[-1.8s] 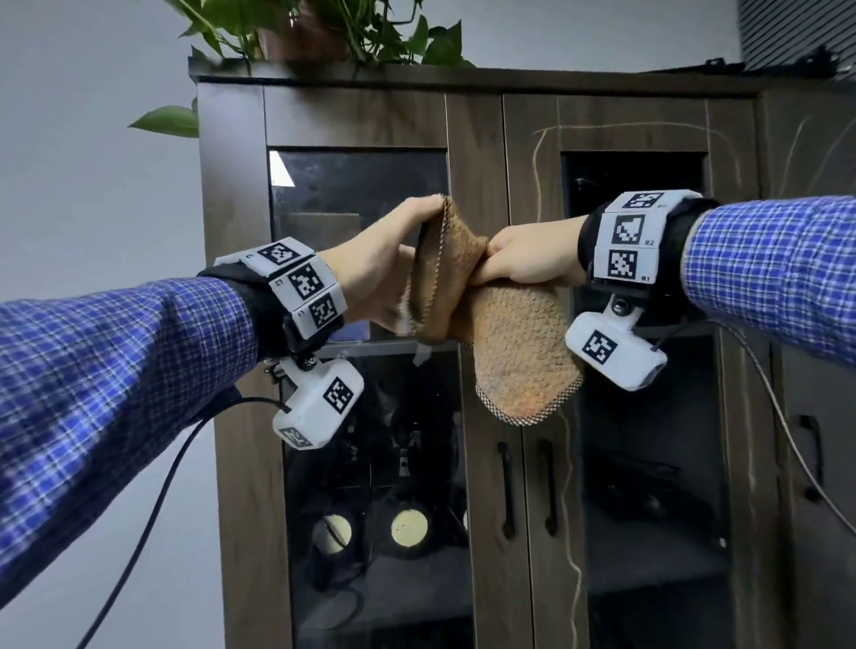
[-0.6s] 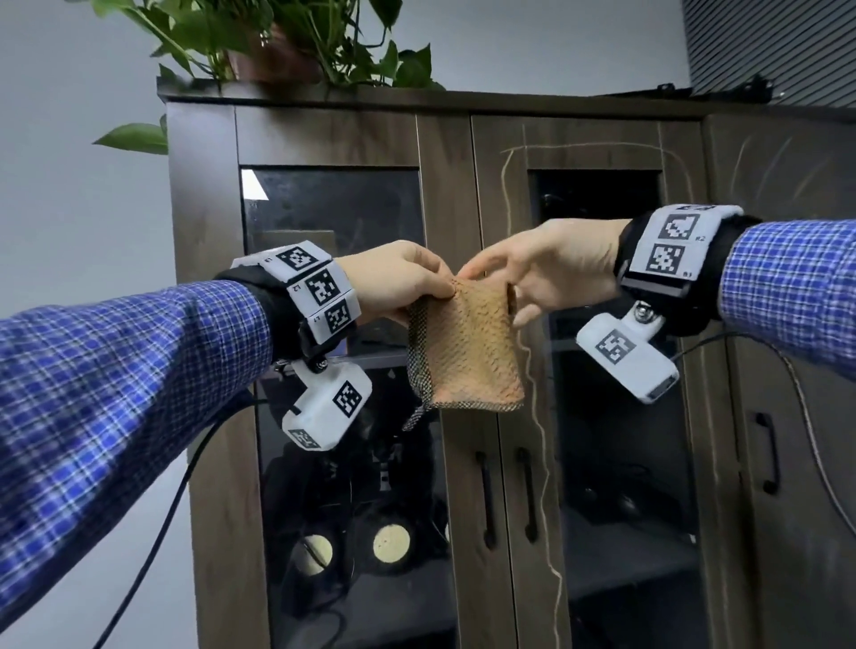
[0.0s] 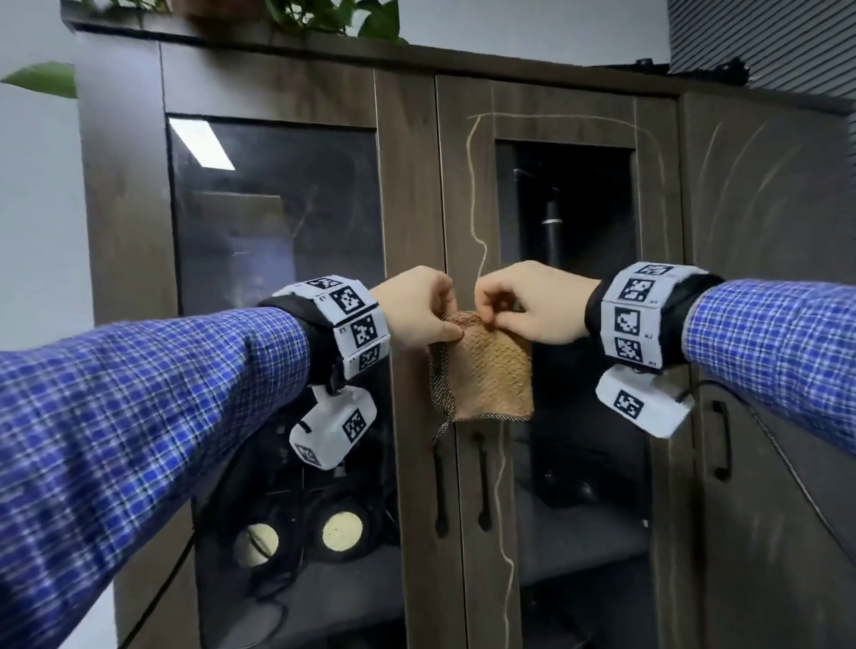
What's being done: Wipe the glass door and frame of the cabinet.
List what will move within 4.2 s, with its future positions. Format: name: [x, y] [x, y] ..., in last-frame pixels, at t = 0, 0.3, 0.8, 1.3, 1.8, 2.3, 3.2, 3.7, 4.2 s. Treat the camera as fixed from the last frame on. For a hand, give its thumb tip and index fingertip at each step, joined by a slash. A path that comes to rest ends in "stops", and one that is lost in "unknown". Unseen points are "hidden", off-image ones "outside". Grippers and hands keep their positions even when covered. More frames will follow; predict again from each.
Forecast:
brown cleaning cloth: [483, 368] [500, 358] [490, 362] [480, 367] [471, 234] [467, 288] [450, 175] [459, 141] [526, 106]
left hand: [461, 330]/[448, 321] [475, 318]/[475, 314] [464, 314]/[460, 313] [460, 313]/[459, 308] [428, 234]/[417, 186] [433, 233]/[411, 168] [434, 232]/[407, 177] stops
right hand: [497, 322]/[491, 324] [506, 317]/[496, 323] [510, 342]/[494, 336] [509, 371]/[493, 360] [479, 251]/[461, 234] [482, 298]/[473, 296] [461, 194]/[442, 160] [468, 163]/[463, 145] [513, 139]/[515, 132]

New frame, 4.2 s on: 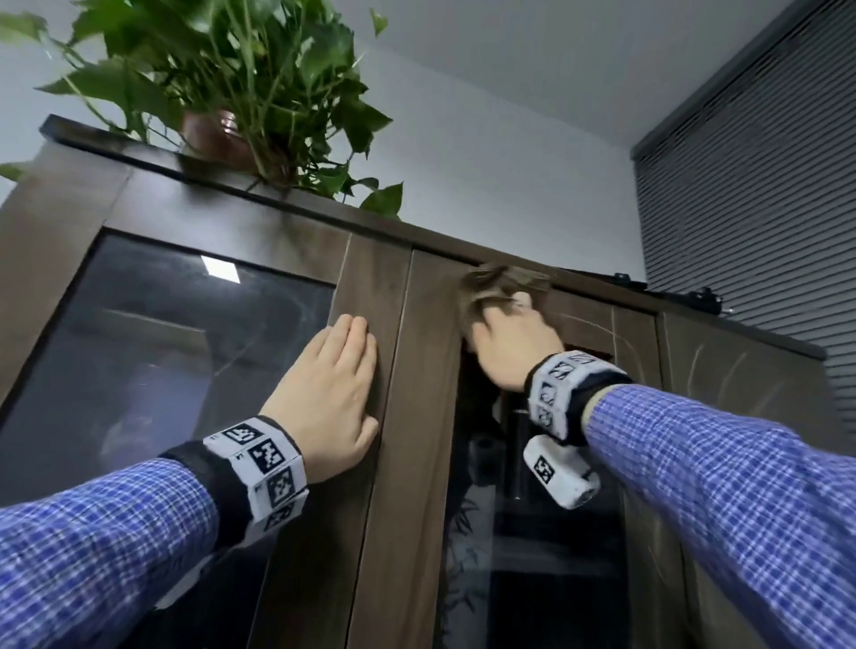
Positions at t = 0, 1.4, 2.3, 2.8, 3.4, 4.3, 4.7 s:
brown cleaning cloth: [499, 294] [649, 412] outside [652, 644] outside outside outside
left hand: [375, 415]/[363, 341] [577, 484]/[554, 393] [608, 604]/[580, 488] [601, 646]/[584, 530] outside/[583, 627] outside outside
right hand: [481, 322]/[486, 315] [658, 454]/[641, 435] outside outside/[642, 635] outside outside outside

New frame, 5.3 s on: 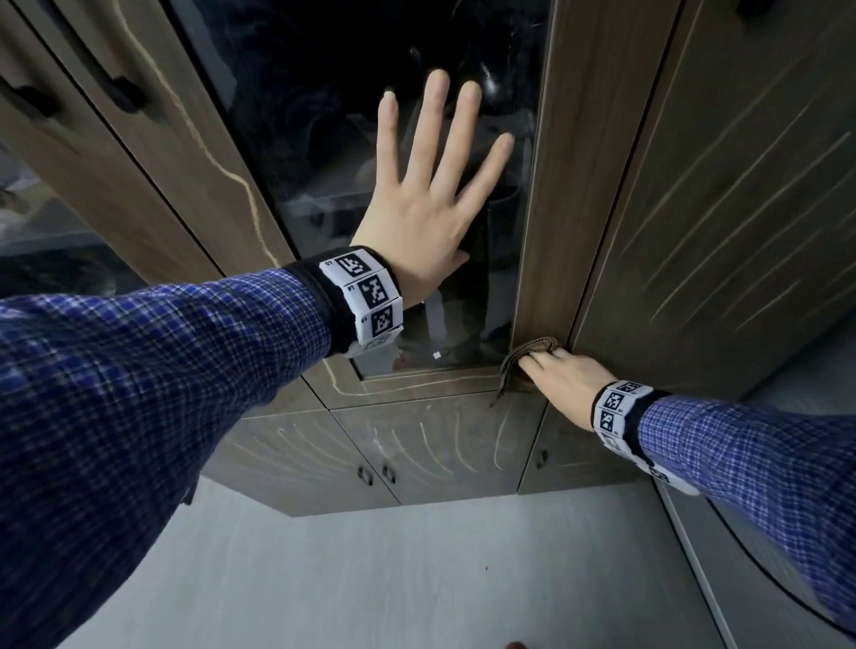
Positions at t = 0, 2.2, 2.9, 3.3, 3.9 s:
brown cleaning cloth: [527, 357] [399, 399] outside outside outside
left hand: [465, 247]/[498, 128] [370, 247]/[396, 172] [30, 110]/outside [58, 123]/outside [72, 108]/outside
right hand: [563, 385]/[522, 358] [402, 406]/[399, 398] [316, 57]/[303, 16] outside outside

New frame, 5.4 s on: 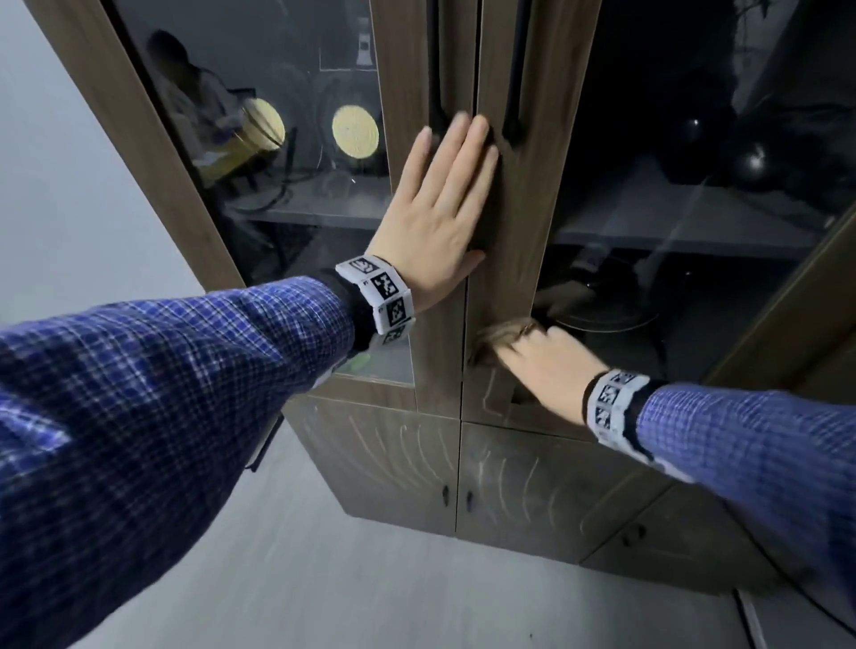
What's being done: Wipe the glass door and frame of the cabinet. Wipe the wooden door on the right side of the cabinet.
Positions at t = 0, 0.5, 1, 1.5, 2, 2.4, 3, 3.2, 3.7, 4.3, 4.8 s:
brown cleaning cloth: [503, 337] [483, 382] [519, 419] [578, 434] [668, 457] outside hidden hidden hidden hidden hidden
left hand: [480, 248]/[483, 148] [480, 294]/[478, 206] [482, 306]/[479, 219] [483, 307]/[482, 222] [465, 293]/[474, 229] [692, 177]/[691, 128] unknown
right hand: [540, 369]/[502, 337] [514, 416]/[487, 393] [537, 438]/[515, 418] [588, 449]/[576, 435] [703, 464]/[676, 443] outside unknown

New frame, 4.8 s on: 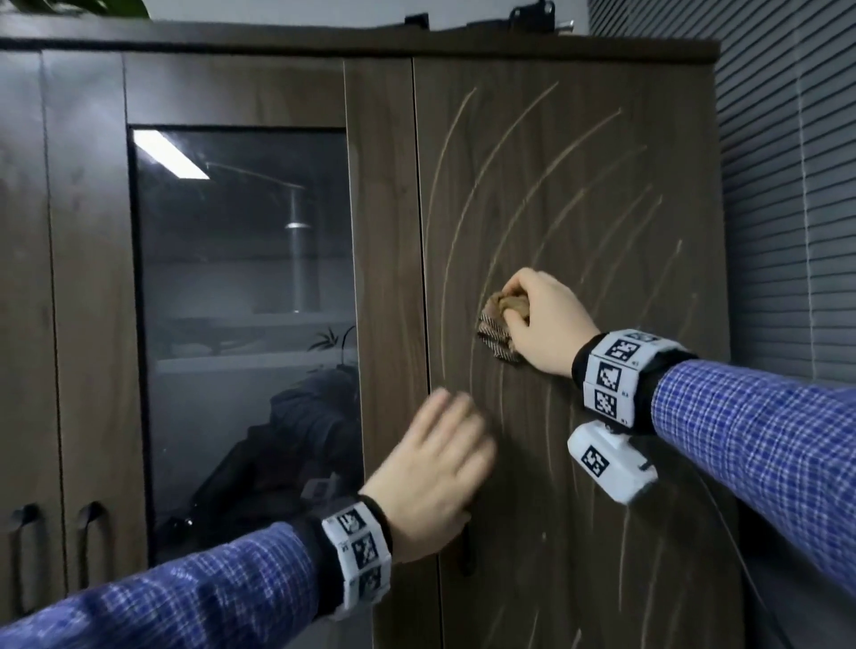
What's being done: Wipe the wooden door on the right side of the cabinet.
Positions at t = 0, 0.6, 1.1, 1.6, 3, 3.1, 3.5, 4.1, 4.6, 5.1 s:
brown cleaning cloth: [502, 327] [500, 330] [515, 274] [467, 380] [439, 250] [438, 252] [418, 223] [430, 195] [459, 169] [624, 130]
left hand: [467, 522]/[476, 448] [496, 530]/[494, 524] [483, 519]/[493, 495] [485, 506]/[488, 492] [455, 385]/[422, 295] [454, 386]/[423, 294] [454, 386]/[424, 293] [456, 387]/[424, 297] [455, 385]/[417, 300] [472, 369]/[422, 285]
right hand: [510, 307]/[504, 298] [507, 314]/[503, 303] [529, 252]/[523, 241] [463, 388]/[450, 387] [456, 270]/[426, 258] [454, 285]/[423, 270] [461, 277]/[417, 256] [465, 247]/[416, 217] [496, 235]/[449, 203] [614, 194]/[596, 145]

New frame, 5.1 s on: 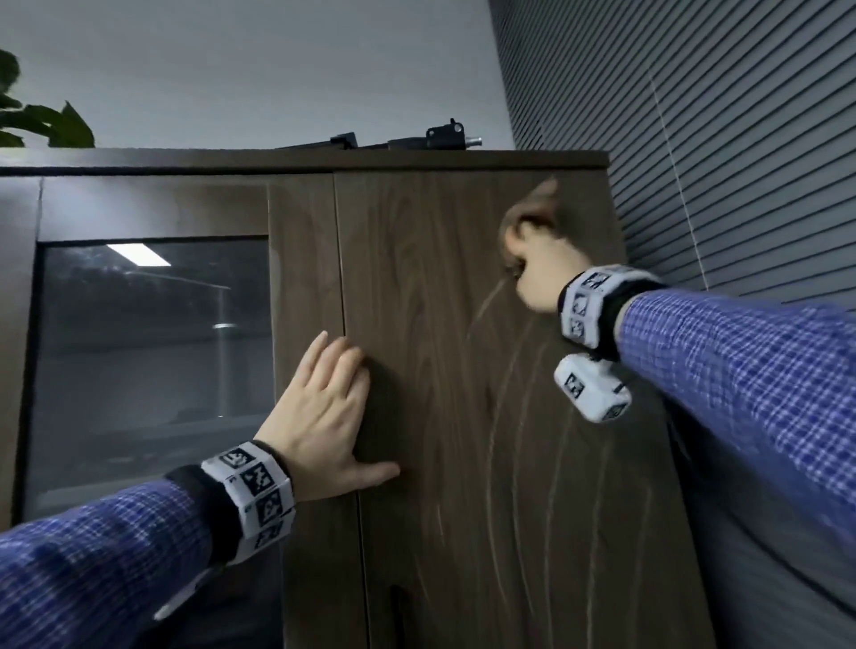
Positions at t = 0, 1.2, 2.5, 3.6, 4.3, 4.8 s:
brown cleaning cloth: [528, 223] [598, 266] [617, 347] [409, 492] [538, 440] [502, 495]
left hand: [398, 471]/[346, 379] [426, 399]/[376, 308] [436, 400]/[380, 301] [424, 398]/[380, 304] [434, 403]/[396, 305] [487, 467]/[491, 362]
right hand: [528, 280]/[508, 236] [607, 307]/[589, 267] [616, 393]/[597, 357] [442, 527]/[398, 513] [550, 482]/[520, 455] [528, 540]/[489, 511]

